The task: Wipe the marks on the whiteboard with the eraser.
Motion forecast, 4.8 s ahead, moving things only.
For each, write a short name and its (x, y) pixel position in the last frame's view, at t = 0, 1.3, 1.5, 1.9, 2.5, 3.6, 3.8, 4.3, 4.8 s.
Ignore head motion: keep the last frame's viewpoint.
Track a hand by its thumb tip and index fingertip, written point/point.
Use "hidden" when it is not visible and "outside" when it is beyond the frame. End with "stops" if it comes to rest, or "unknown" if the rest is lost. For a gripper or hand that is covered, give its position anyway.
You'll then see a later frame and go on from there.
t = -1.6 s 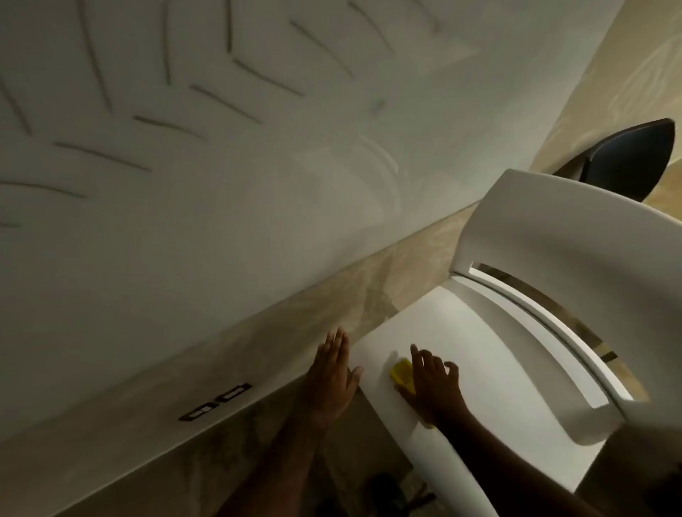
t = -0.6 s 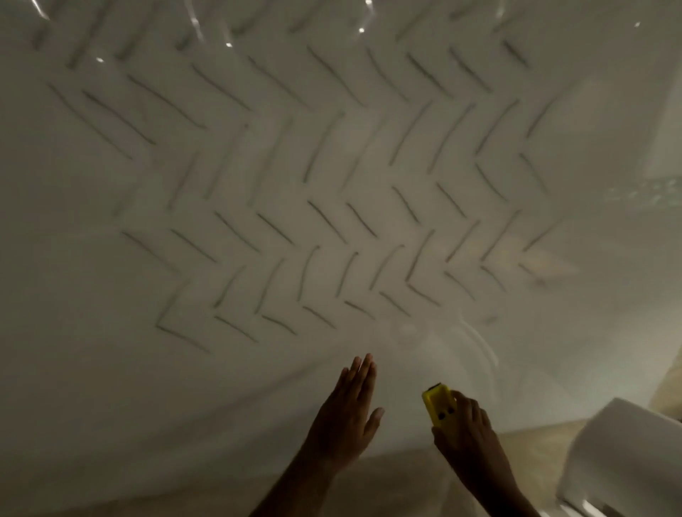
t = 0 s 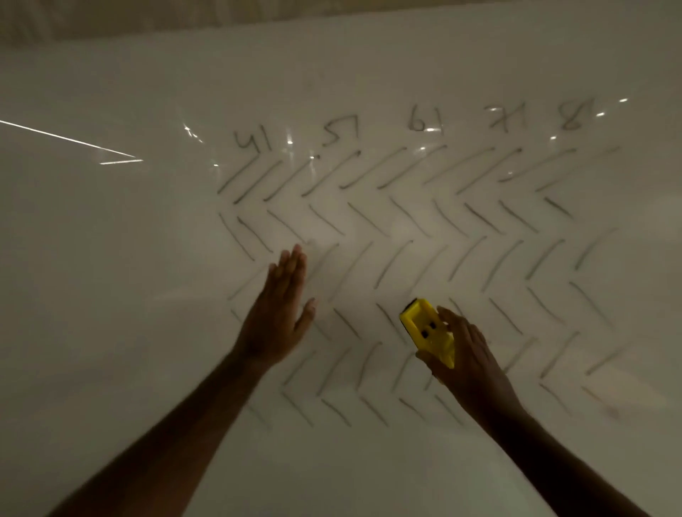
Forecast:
yellow whiteboard eraser: (432, 334) (243, 157) (265, 153) (237, 150) (225, 178) (221, 184) (245, 204) (273, 163) (304, 106)
left hand: (313, 300)/(299, 257) (197, 192)/(180, 159) (197, 193)/(179, 160) (196, 193)/(180, 160) (195, 194)/(180, 162) (193, 194)/(180, 163) (193, 195)/(180, 163) (206, 174)/(191, 141) (233, 150)/(219, 115)
right hand: (419, 358)/(440, 313) (249, 177)/(244, 156) (269, 163)/(265, 142) (247, 169)/(242, 148) (236, 195)/(228, 177) (230, 200)/(222, 181) (258, 216)/(243, 200) (283, 180)/(277, 163) (307, 123)/(303, 100)

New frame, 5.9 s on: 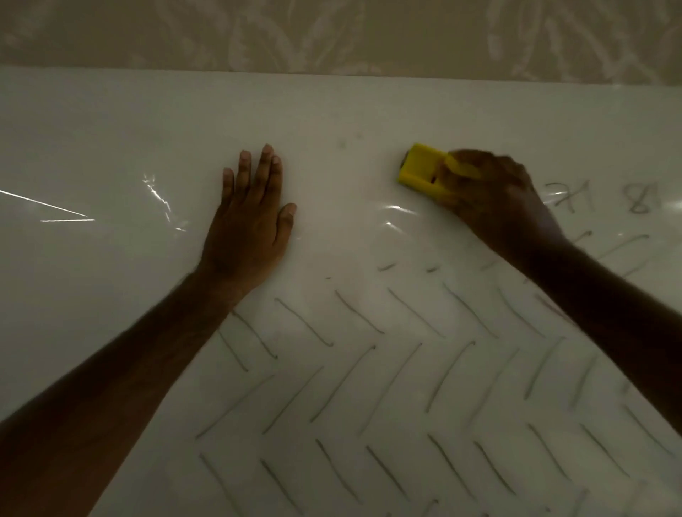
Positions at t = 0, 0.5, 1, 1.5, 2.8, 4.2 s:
yellow whiteboard eraser: (435, 176) (457, 230) (447, 221) (470, 211) (570, 231) (677, 166)
left hand: (287, 203)/(270, 158) (302, 206)/(286, 161) (342, 204)/(325, 159) (358, 201)/(340, 156) (422, 200)/(402, 151) (444, 196)/(428, 146)
right hand: (439, 190)/(434, 166) (468, 249)/(461, 224) (467, 242)/(459, 216) (485, 233)/(476, 210) (592, 245)/(584, 222) (669, 183)/(673, 161)

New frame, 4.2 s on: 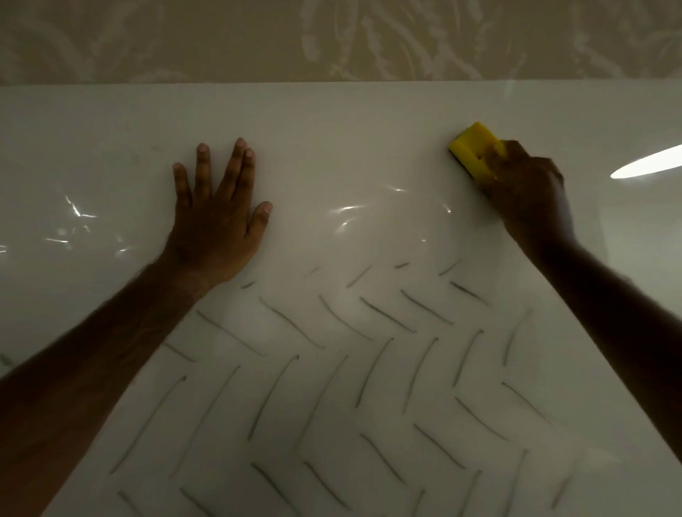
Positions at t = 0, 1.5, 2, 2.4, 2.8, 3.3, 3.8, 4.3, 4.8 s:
yellow whiteboard eraser: (483, 158) (445, 272) (379, 285) (338, 244) (349, 247) (313, 278) (255, 290) (223, 302) (162, 319)
left hand: (263, 205)/(242, 154) (251, 216)/(228, 161) (224, 220)/(204, 167) (199, 219)/(183, 170) (154, 227)/(137, 178) (121, 235)/(107, 185) (99, 241)/(92, 190) (73, 247)/(68, 194) (39, 258)/(30, 200)
right hand: (476, 175)/(482, 153) (458, 294)/(448, 271) (401, 300)/(389, 278) (354, 269)/(345, 247) (355, 265)/(346, 240) (329, 298)/(314, 275) (267, 303)/(256, 281) (240, 323)/(222, 301) (185, 337)/(171, 312)

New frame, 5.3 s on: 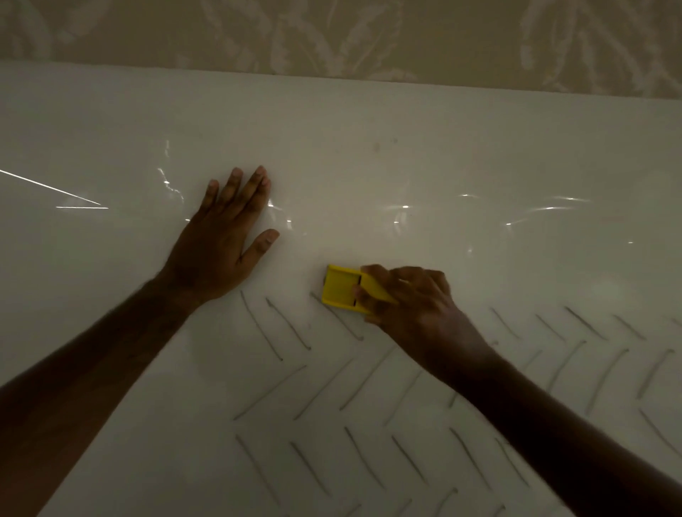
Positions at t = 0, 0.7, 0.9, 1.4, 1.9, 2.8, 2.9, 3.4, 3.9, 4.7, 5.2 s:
yellow whiteboard eraser: (357, 290) (346, 316) (328, 268) (297, 286) (309, 318) (322, 344) (338, 364) (362, 326) (422, 283) (462, 330) (496, 291)
left hand: (270, 228)/(260, 179) (239, 245)/(230, 195) (238, 242)/(230, 195) (221, 247)/(215, 203) (213, 250)/(205, 207) (228, 267)/(212, 221) (232, 270)/(217, 223) (287, 257)/(278, 209) (326, 253)/(318, 205) (365, 251)/(356, 202) (393, 264)/(382, 213)
right hand: (371, 313)/(360, 290) (362, 331)/(348, 307) (331, 294)/(323, 269) (313, 306)/(297, 285) (326, 327)/(309, 306) (344, 360)/(327, 341) (368, 377)/(349, 357) (379, 344)/(369, 322) (433, 312)/(426, 288) (483, 356)/(472, 328) (512, 314)/(503, 292)

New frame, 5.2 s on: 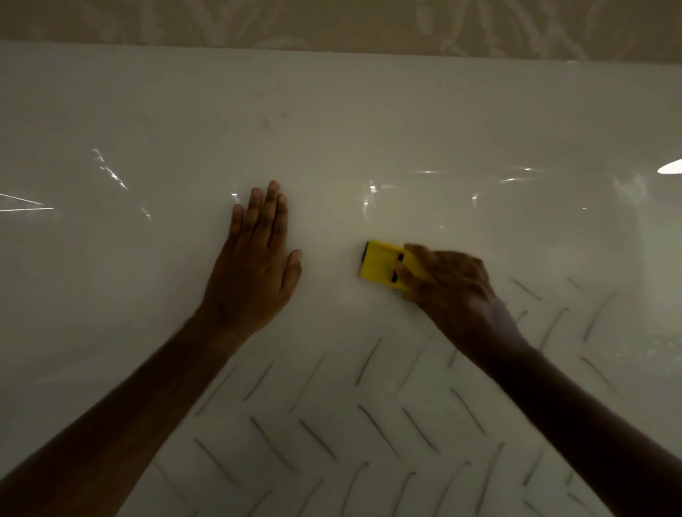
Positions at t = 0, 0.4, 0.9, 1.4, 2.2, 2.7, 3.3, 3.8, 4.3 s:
yellow whiteboard eraser: (396, 268) (460, 265) (505, 288) (528, 308) (585, 263) (626, 291) (613, 322) (575, 360) (489, 377)
left hand: (293, 248)/(276, 195) (306, 248)/(284, 196) (336, 248)/(318, 196) (357, 251)/(340, 198) (408, 263)/(392, 209) (412, 264)/(397, 210) (413, 264)/(399, 211) (412, 266)/(399, 212) (400, 272)/(383, 218)
right hand: (411, 289)/(403, 267) (472, 290)/(466, 263) (515, 307)/(506, 281) (539, 331)/(528, 306) (591, 287)/(582, 263) (638, 305)/(618, 282) (614, 342)/(608, 313) (588, 384)/(570, 361) (511, 396)/(494, 372)

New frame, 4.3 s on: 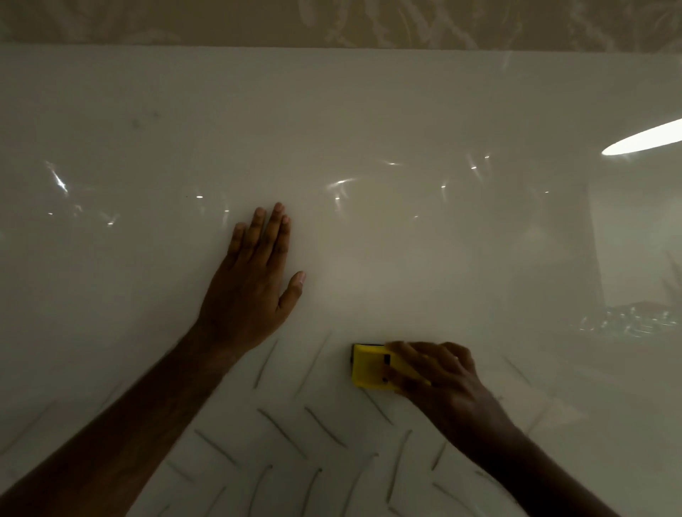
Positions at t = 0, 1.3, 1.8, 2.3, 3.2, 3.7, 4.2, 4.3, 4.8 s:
yellow whiteboard eraser: (387, 368) (326, 391) (262, 387) (195, 360) (211, 411) (130, 429) (79, 419) (97, 469) (38, 427)
left hand: (293, 270)/(272, 217) (156, 303)/(145, 250) (131, 314)/(121, 262) (112, 321)/(100, 269) (1, 340)/outside outside outside outside outside
right hand: (408, 385)/(390, 362) (345, 408)/(322, 387) (288, 406)/(262, 385) (212, 381)/(189, 358) (237, 416)/(205, 396) (155, 446)/(123, 426) (102, 447)/(72, 428) (119, 482)/(92, 466) (68, 451)/(33, 430)

